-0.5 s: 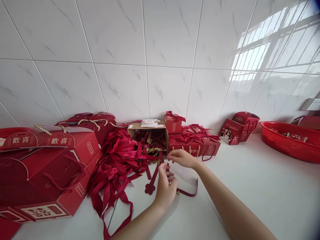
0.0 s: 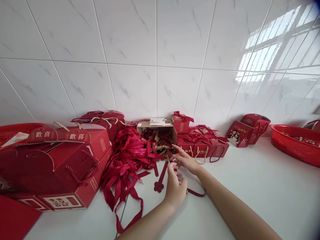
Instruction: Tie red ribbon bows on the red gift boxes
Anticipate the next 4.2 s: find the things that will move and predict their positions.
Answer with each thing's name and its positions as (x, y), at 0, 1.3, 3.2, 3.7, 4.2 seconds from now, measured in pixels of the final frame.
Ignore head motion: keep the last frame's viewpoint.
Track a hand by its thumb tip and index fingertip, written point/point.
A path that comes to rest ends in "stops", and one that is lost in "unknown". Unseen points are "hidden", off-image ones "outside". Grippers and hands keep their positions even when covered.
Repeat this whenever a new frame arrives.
left hand: (183, 180)/(179, 167) outside unknown
right hand: (173, 156)/(171, 146) (215, 180)/(210, 178) (285, 157)/outside unknown

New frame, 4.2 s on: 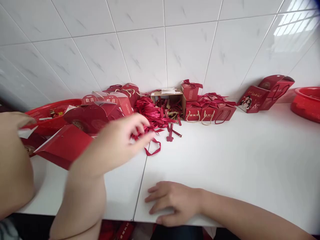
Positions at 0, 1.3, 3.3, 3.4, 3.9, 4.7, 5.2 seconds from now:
red strap with flower-shaped end: (170, 133) (184, 144) (214, 124) (216, 125) (218, 129) stops
plain red tapered gift box: (65, 147) (65, 147) (120, 146) (150, 141) (189, 141) stops
left hand: (154, 147)/(154, 140) (184, 143)/(184, 144) (100, 131)/(62, 108) (141, 128)/(120, 108) (186, 126)/(180, 118) (172, 108)/(175, 115) (164, 83)/(162, 81)
right hand: (160, 223)/(150, 218) (185, 149)/(180, 141) (217, 126)/(216, 125) (213, 130)/(212, 130) (202, 131)/(201, 123) (199, 131)/(201, 131) (200, 130)/(200, 131)

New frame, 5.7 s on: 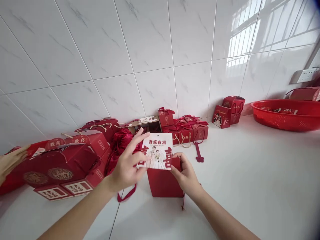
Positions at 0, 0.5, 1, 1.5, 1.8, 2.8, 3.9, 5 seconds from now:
red strap with flower-shaped end: (198, 152) (198, 152) (198, 152) (198, 152) (198, 152) (197, 153) (200, 154) (161, 182)
plain red tapered gift box: (165, 180) (165, 186) (162, 186) (161, 188) (161, 187) (161, 187) (162, 187) (157, 193)
white wedding card with couple picture: (157, 151) (154, 179) (151, 181) (150, 182) (150, 181) (148, 182) (149, 182) (144, 188)
left hand: (147, 161)/(147, 164) (164, 202)/(164, 192) (158, 162)/(158, 159) (161, 169)/(160, 162) (161, 169)/(160, 162) (160, 169)/(161, 166) stops
right hand: (169, 164)/(172, 161) (175, 163)/(175, 151) (171, 164)/(170, 163) (169, 167)/(170, 163) (169, 166)/(170, 163) (197, 162)/(196, 158) (202, 158)/(206, 154) (172, 173)/(162, 179)

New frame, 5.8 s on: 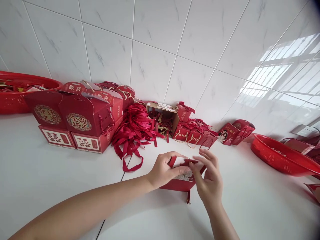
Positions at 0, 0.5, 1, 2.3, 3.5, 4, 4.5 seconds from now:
red strap with flower-shaped end: (186, 164) (196, 173) (200, 166) (196, 183) (194, 176) (194, 173) (198, 174)
plain red tapered gift box: (179, 177) (197, 182) (198, 182) (208, 187) (205, 182) (205, 180) (208, 180)
white wedding card with couple picture: (184, 171) (202, 177) (201, 178) (214, 187) (209, 182) stops
left hand: (190, 169)/(188, 160) (188, 181)/(189, 158) (185, 154)/(187, 155) (200, 183)/(202, 184) (184, 178)/(202, 170) (185, 173)/(197, 171) (186, 172)/(198, 168)
right hand: (194, 164)/(194, 157) (208, 172)/(219, 177) (208, 181)/(218, 185) (202, 190)/(212, 191) (201, 185)/(213, 193) (195, 182)/(196, 174) (197, 181)/(198, 178)

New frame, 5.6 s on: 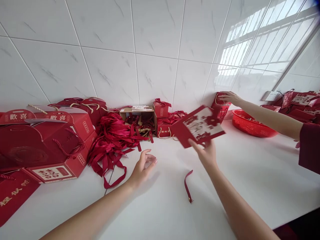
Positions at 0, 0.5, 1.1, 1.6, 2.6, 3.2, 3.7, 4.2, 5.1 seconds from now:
red strap with flower-shaped end: (214, 117) hidden hidden (197, 107) stops
thin red strap with gold stud: (186, 183) (186, 183) (186, 183) (186, 183) (186, 183) (168, 151) (167, 157) (179, 149) (175, 145)
plain red tapered gift box: (197, 128) (204, 122) (200, 119) (196, 117) stops
white wedding card with couple picture: (201, 125) (204, 118) (199, 115) (195, 113) stops
small red gift box with cord handles: (14, 195) (14, 195) (14, 195) (14, 195) (14, 195) (14, 195) (14, 195) outside (156, 178)
left hand: (155, 158)/(152, 151) (156, 160)/(152, 150) (154, 162)/(150, 151) (154, 162)/(153, 151) (158, 173)/(164, 167) (157, 176)/(162, 169) (70, 186)/(66, 174) outside (140, 182)/(145, 185)
right hand: (190, 141)/(199, 135) (202, 127)/(210, 127) unknown

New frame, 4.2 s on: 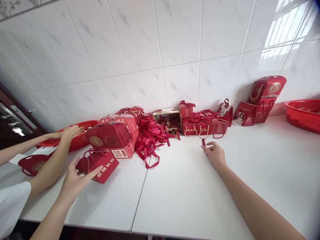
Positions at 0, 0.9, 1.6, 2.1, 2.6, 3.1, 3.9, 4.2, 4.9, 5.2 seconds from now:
small red gift box with cord handles: (98, 166) (182, 163) stops
red satin ribbon: (155, 165) hidden (154, 154) (168, 128) (175, 129) (183, 149) (213, 163) (220, 154) (217, 169) (217, 170)
left hand: (100, 163)/(89, 154) (169, 161)/(172, 164) (159, 149)/(155, 153) (169, 120)/(169, 114) (169, 125)/(168, 114) (173, 145)/(176, 146) (166, 187)/(167, 191) unknown
right hand: (202, 144)/(206, 145) (192, 143)/(189, 149) (197, 137)/(195, 138) (179, 114)/(161, 125) (201, 106)/(198, 106) (237, 93)/(232, 94) (258, 97)/(267, 100) (272, 95)/(275, 104) (197, 154)/(204, 159) (193, 154)/(200, 158)

